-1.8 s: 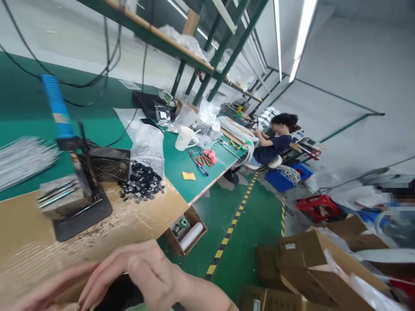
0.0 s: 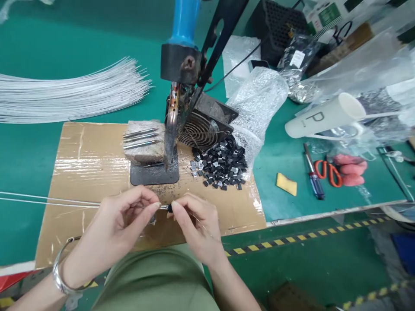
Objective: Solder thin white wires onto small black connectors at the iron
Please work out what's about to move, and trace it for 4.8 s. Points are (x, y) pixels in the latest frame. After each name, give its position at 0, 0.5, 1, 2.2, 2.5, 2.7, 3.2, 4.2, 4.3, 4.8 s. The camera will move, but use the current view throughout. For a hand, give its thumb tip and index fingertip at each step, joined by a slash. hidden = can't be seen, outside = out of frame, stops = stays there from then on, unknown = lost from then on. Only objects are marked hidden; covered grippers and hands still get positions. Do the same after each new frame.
pair of thin white wires: (68, 203) (80, 203) (80, 210) (85, 224) (85, 220) (86, 219) (86, 218) (87, 220) (86, 221) (83, 222)
silver solder wire: (207, 232) (207, 225) (205, 220) (203, 214) (204, 214) (205, 212) stops
left hand: (160, 203)/(159, 209) (165, 209)/(165, 210) (167, 205)/(164, 213) (167, 199)/(160, 210) (165, 199)/(156, 212) (167, 199)/(157, 213) (169, 206)/(159, 214) (166, 195)/(158, 211) stops
right hand: (172, 204)/(170, 223) (173, 202)/(173, 221) (172, 201)/(173, 220) (174, 194)/(175, 217) (171, 201)/(169, 205) (170, 206)/(169, 201) (171, 207)/(169, 203) (169, 197)/(174, 209) (170, 196)/(174, 209) (171, 192)/(175, 210)

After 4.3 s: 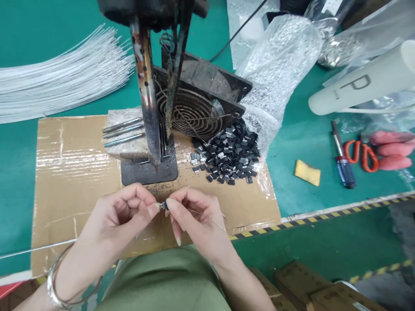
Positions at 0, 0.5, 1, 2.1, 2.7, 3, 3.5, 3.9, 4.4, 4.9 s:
pair of thin white wires: (58, 244) (56, 244) (56, 239) (52, 228) (55, 225) (59, 223) (56, 224) (56, 224) (57, 224) (48, 226)
small black connector: (165, 206) (165, 205) (166, 202) (165, 186) (162, 188) (164, 187) (165, 185) (165, 186) (166, 187) (160, 185)
silver solder wire: (206, 218) (206, 219) (207, 218) (204, 210) (203, 206) (202, 206) (202, 205) (202, 206) (203, 206) (215, 218)
left hand: (159, 201)/(152, 218) (159, 202)/(152, 216) (157, 204)/(152, 216) (159, 189)/(154, 197) (159, 190)/(154, 199) (160, 191)/(156, 198) (159, 189)/(155, 197) (159, 189)/(156, 198) (162, 190)/(157, 199) (156, 185)/(149, 195)
right hand: (161, 204)/(170, 215) (163, 200)/(171, 216) (167, 197)/(172, 216) (174, 183)/(162, 179) (161, 190)/(159, 188) (160, 193)/(158, 185) (161, 191)/(158, 184) (161, 193)/(158, 185) (162, 191)/(159, 186) (191, 187)/(174, 179)

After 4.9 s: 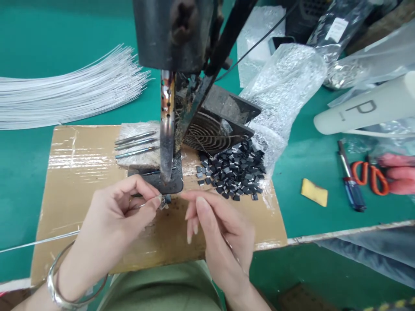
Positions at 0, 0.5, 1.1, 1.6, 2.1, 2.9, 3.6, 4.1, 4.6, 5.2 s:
pair of thin white wires: (60, 237) (56, 238) (53, 236) (47, 236) (45, 235) (43, 236) stops
small black connector: (167, 199) (169, 197) (169, 190) (169, 187) stops
silver solder wire: (224, 239) (204, 242) (208, 241) stops
left hand: (163, 199)/(155, 208) (164, 196)/(156, 205) (167, 191)/(155, 198) (167, 190)/(154, 195) (168, 190)/(154, 197) (166, 190)/(152, 197) (165, 185)/(153, 198) stops
right hand: (199, 203)/(183, 195) (182, 214)/(185, 226) (180, 209)/(182, 225) (180, 210)/(184, 227) (179, 212)/(182, 227) (179, 211)/(183, 226) (180, 210)/(184, 228) (179, 211)/(183, 227) stops

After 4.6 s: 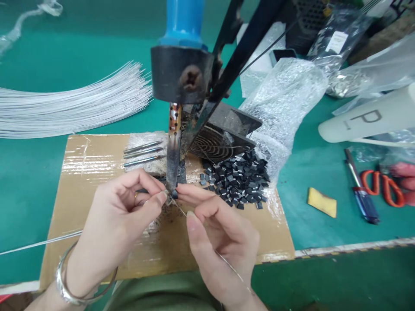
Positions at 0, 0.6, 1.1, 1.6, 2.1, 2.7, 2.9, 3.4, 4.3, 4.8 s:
pair of thin white wires: (61, 238) (60, 238) (62, 237) (64, 236) (73, 234) (71, 240) (75, 236) (77, 237) stops
small black connector: (174, 194) (174, 193) (173, 195) (174, 195) (174, 205) (176, 207) stops
silver solder wire: (213, 247) (212, 247) (213, 248) (214, 245) (216, 232) (218, 230) (216, 227) (222, 226) (223, 229) (224, 229)
left hand: (171, 191)/(161, 201) (171, 194)/(159, 204) (173, 196)/(159, 206) (173, 199)/(161, 206) (171, 205)/(165, 215) (170, 205)/(168, 221) (169, 211)/(169, 215) (169, 214)/(172, 215) stops
right hand: (185, 218)/(189, 233) (183, 217)/(186, 232) (185, 218)/(188, 232) (187, 211)/(191, 228) (177, 198)/(173, 203) (178, 198)/(172, 205) (177, 200)/(173, 204) (171, 214)/(174, 207) (172, 217)/(173, 205) (176, 212)/(173, 205)

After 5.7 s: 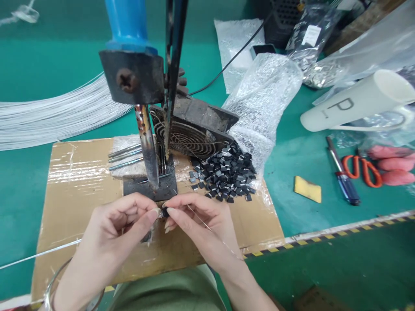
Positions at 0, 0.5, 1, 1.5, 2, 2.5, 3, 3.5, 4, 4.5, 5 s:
pair of thin white wires: (60, 247) (61, 246) (62, 246) (62, 249) (63, 249) (65, 247) (64, 246) (61, 242) (55, 241) (51, 240) (46, 241)
small black connector: (165, 212) (163, 209) (162, 208) (162, 208) (166, 209) (167, 208) (167, 209) (164, 203) (162, 199) (161, 197) (160, 196)
silver solder wire: (211, 231) (205, 254) (192, 253) (195, 250) (206, 236) (208, 235) (215, 240) (208, 240) (203, 238) (201, 243) (198, 246)
left hand: (161, 209)/(159, 222) (160, 214)/(160, 216) (158, 211)/(159, 218) (159, 209)/(158, 219) (162, 211)/(162, 219) (160, 212)/(163, 220) (161, 209)/(157, 213) (161, 203)/(156, 211) (160, 200)/(153, 208) (156, 201)/(153, 204) (157, 201)/(151, 202)
right hand: (165, 212)/(165, 209) (174, 218)/(161, 216) (172, 219)/(159, 212) (172, 216)/(161, 214) (167, 213)/(163, 203) (166, 213)/(163, 205) (184, 201)/(168, 196) (187, 210)/(186, 224) (175, 212)/(182, 224) (173, 214)/(180, 227) (171, 216)/(177, 228)

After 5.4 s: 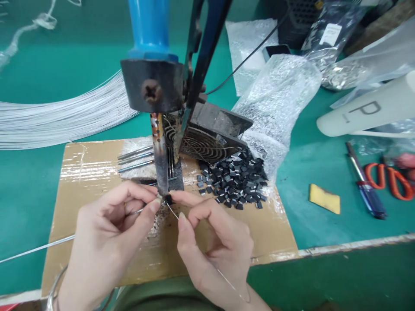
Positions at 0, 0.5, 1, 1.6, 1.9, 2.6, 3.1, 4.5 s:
small black connector: (169, 199) (168, 199) (170, 202) (169, 216) (167, 211) (169, 203) (169, 199) (168, 198)
silver solder wire: (207, 257) (207, 256) (217, 250) (204, 248) (211, 248) (212, 249) (210, 254) (210, 257)
left hand: (162, 204)/(159, 207) (163, 204)/(159, 208) (162, 205)/(162, 210) (160, 214)/(158, 229) (156, 208)/(154, 219) (162, 205)/(160, 212) (157, 203)/(156, 207) (155, 203)/(155, 208)
right hand: (180, 223)/(185, 236) (179, 223)/(185, 235) (192, 198)/(184, 211) (172, 206)/(170, 234) (172, 199)/(168, 224) (188, 217)/(190, 229) (180, 219)/(188, 231) (183, 219)/(187, 234)

